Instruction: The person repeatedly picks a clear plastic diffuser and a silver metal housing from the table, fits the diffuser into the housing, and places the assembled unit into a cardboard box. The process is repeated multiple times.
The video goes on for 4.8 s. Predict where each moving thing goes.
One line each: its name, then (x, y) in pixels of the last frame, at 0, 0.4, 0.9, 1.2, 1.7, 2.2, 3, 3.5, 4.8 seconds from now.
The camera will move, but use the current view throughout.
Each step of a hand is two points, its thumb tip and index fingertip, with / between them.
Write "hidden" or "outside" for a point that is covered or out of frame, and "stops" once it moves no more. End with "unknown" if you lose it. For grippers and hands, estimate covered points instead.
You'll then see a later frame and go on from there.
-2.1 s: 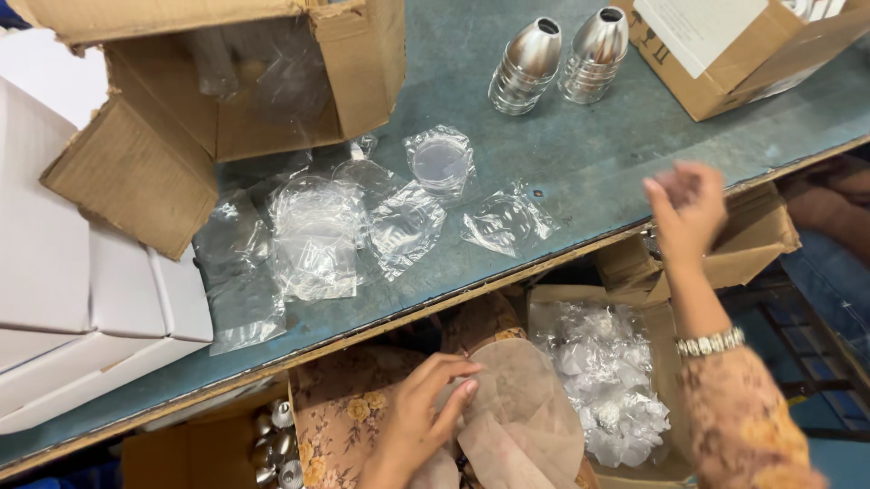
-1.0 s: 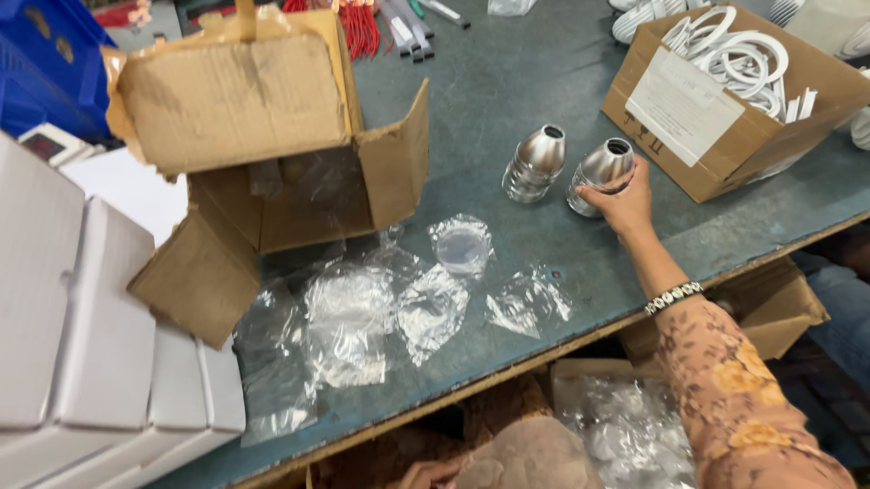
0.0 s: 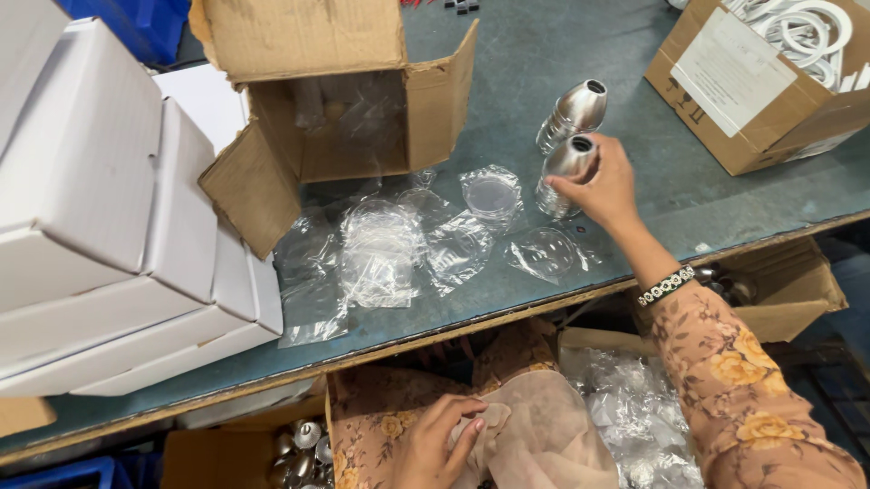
silver cone housing: (572, 159) (671, 178) (634, 221) (636, 220) (600, 270) (528, 287) (513, 297) (513, 301) (496, 374)
clear plastic diffuser disc: hidden hidden hidden (541, 251) (498, 301) (508, 364) (516, 382) (494, 371) (490, 377)
left hand: (477, 425)/(477, 407) (490, 402)/(489, 379) (559, 281)/(553, 230) (559, 273)/(558, 225) (504, 313)/(494, 277) (533, 401)/(508, 324) (533, 420)/(522, 357) (506, 415)/(487, 336) (508, 424)/(501, 362)
right hand: (552, 179)/(586, 138) (692, 177)/(690, 160) (663, 220)/(639, 198) (667, 223)/(641, 197) (648, 279)/(605, 250) (580, 284)/(533, 266) (547, 295)/(528, 266) (542, 303)/(534, 268) (514, 340)/(492, 348)

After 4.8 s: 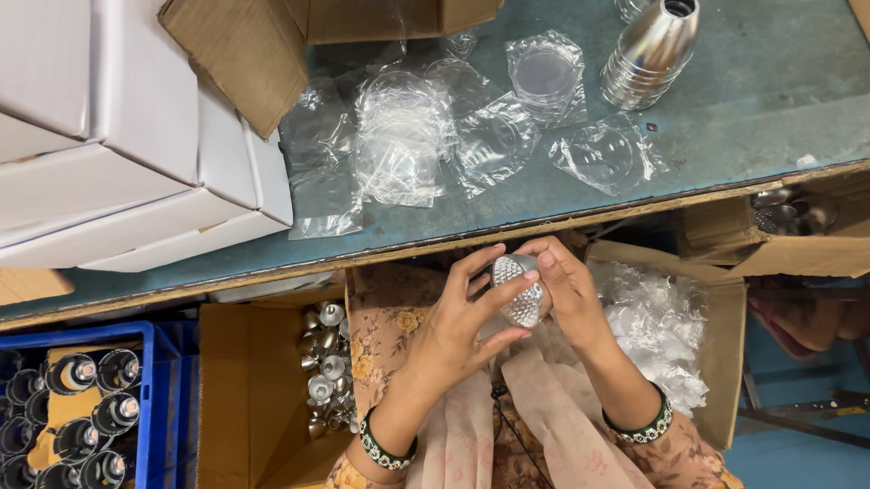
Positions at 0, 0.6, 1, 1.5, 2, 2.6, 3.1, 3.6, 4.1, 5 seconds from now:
silver cone housing: (522, 288) (495, 281) (524, 279) (517, 292) (514, 283) (517, 308) (522, 286) (530, 296) (543, 284) (781, 211)
clear plastic diffuser disc: (515, 291) (494, 285) (525, 287) (519, 308) (515, 291) (519, 321) (525, 296) (533, 302) (543, 284) (781, 211)
left hand: (528, 339)/(531, 277) (511, 322)/(518, 274) (522, 320)/(491, 247) (513, 318)/(482, 254) (509, 300)/(487, 257) (517, 326)/(517, 289) (520, 326)/(485, 261) (515, 340)/(498, 279) (523, 323)/(508, 262) (525, 340)/(524, 308)
right hand: (547, 252)/(520, 257) (516, 306)/(506, 244) (534, 292)/(521, 238) (524, 312)/(524, 291) (556, 273)/(551, 269) (530, 321)/(537, 295) (552, 278)/(550, 262) (540, 294)/(531, 260) (557, 311)/(554, 268) (766, 199)/(775, 191)

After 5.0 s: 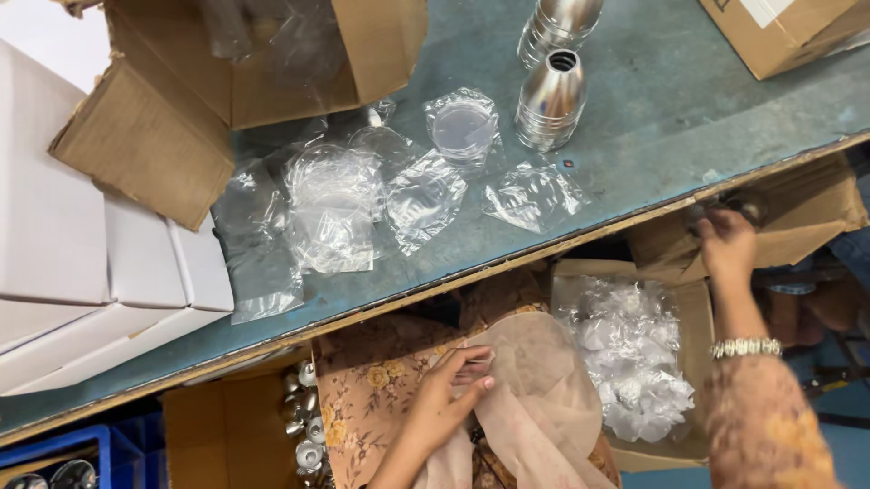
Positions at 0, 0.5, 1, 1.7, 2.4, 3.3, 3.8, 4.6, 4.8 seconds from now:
silver cone housing: (556, 82) (556, 82) (556, 82) (556, 82) (556, 82) (572, 79) (512, 264) (480, 355) (480, 355)
clear plastic diffuser disc: hidden (539, 213) (532, 235) (436, 341) (447, 388) (413, 373) (426, 354) (458, 370) (457, 369)
left hand: (490, 382)/(486, 349) (493, 385)/(489, 351) (475, 381)/(474, 350) (411, 358)/(428, 302) (422, 395)/(453, 355) (391, 382)/(410, 336) (433, 385)/(418, 313) (476, 413)/(444, 349) (478, 414)/(445, 349)
right hand: (695, 207)/(702, 198) (543, 261)/(539, 213) (556, 247)/(555, 237) (466, 366)/(466, 359) (464, 356)/(452, 351) (571, 91)/(589, 61) (535, 290)/(549, 270) (506, 379)/(514, 363) (505, 379)/(513, 362)

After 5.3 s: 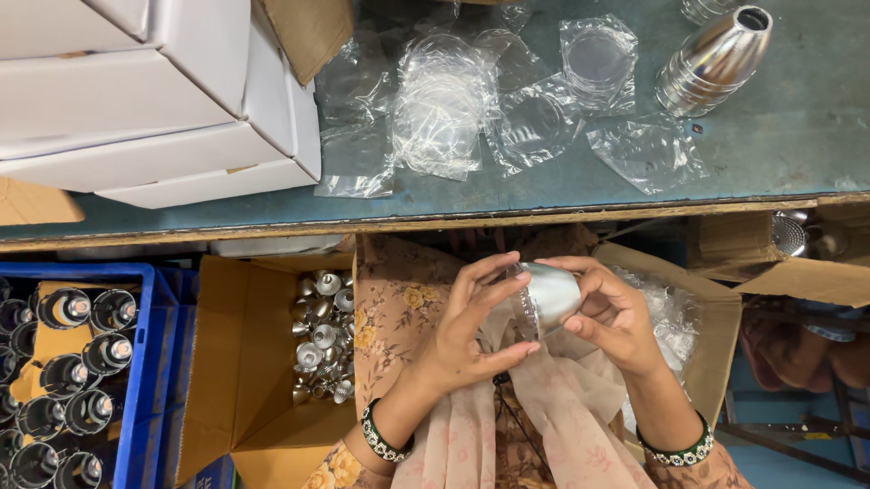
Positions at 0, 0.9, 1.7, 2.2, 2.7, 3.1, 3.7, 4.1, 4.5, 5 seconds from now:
silver cone housing: (549, 296) (531, 291) (544, 306) (532, 294) (538, 308) (546, 306) (682, 264) (798, 234) (806, 232) hidden
clear plastic diffuser disc: (529, 303) (531, 296) (545, 324) (535, 302) (541, 323) (545, 317) (675, 265) (790, 235) (798, 234) hidden
left hand: (536, 351)/(528, 278) (541, 326)/(554, 281) (532, 338)/(532, 283) (524, 314)/(511, 263) (533, 335)/(541, 290) (525, 328)/(529, 286) (544, 329)/(539, 276) (541, 336)/(541, 298) (546, 333)/(550, 295) (541, 315)/(541, 279)
right hand: (568, 320)/(576, 312) (519, 307)/(542, 253) (543, 328)/(552, 307) (564, 291)/(560, 275) (542, 333)/(552, 309) (539, 325)/(545, 291) (685, 275)/(701, 257) (788, 234)/(832, 223) (800, 228)/(861, 206) (769, 233)/(788, 230)

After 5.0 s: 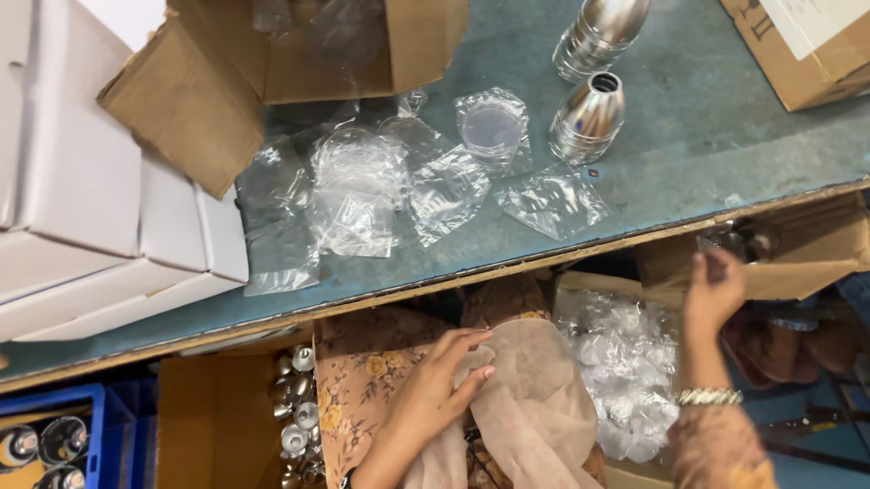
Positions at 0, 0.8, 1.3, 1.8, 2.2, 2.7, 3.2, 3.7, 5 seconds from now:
silver cone housing: (595, 102) (593, 100) (597, 93) (570, 200) (516, 231) (507, 249) (495, 288) (477, 315) (495, 330)
clear plastic diffuser disc: hidden hidden (398, 139) (459, 218) (453, 289) (461, 312) (452, 325) (457, 326) (497, 334)
left hand: (489, 371)/(485, 334) (416, 180)/(394, 131) (418, 144)/(394, 114) (447, 217)/(447, 204) (479, 323)/(460, 285) (487, 363)/(451, 268) (481, 373)/(444, 290) (488, 380)/(462, 305) (499, 383)/(449, 307)
right hand: (697, 247)/(712, 241) (582, 117)/(617, 81) (595, 108)/(617, 81) (612, 215)/(559, 185) (551, 242)/(503, 224) (540, 258)/(488, 243) (530, 301)/(527, 281) (512, 322)/(510, 307) (510, 328)/(498, 275)

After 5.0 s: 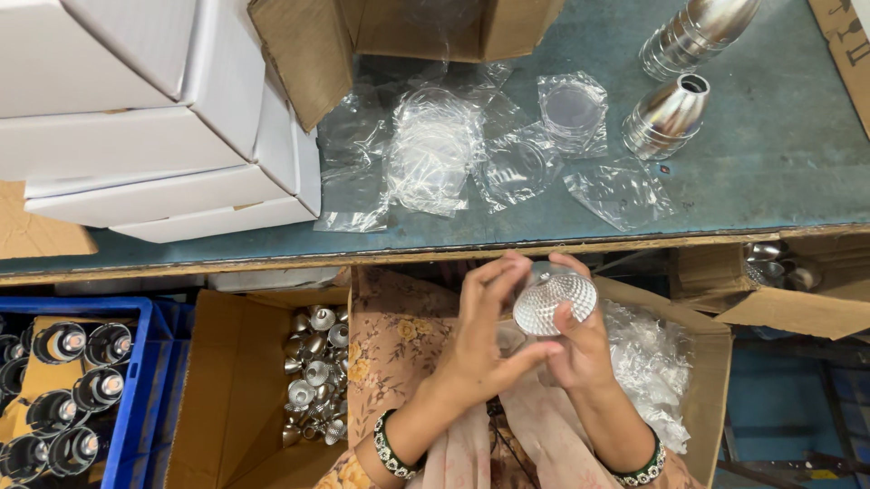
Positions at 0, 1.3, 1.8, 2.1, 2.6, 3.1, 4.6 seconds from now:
silver cone housing: (553, 299) (528, 305) (528, 316) (526, 315) (552, 328) (781, 267) hidden
clear plastic diffuser disc: (553, 304) (528, 320) (529, 329) (527, 327) (553, 333) (781, 267) hidden
left hand: (552, 349)/(518, 267) (524, 327)/(525, 288) (529, 341)/(532, 310) (523, 335)/(524, 303) (555, 347)/(544, 287) (526, 339)/(528, 310) (508, 163)/(503, 119)
right hand: (566, 301)/(554, 253) (558, 339)/(565, 294) (538, 340)/(545, 321) (531, 333)/(539, 306) (556, 346)/(558, 301) (765, 271)/(789, 250) (660, 119)/(689, 93)

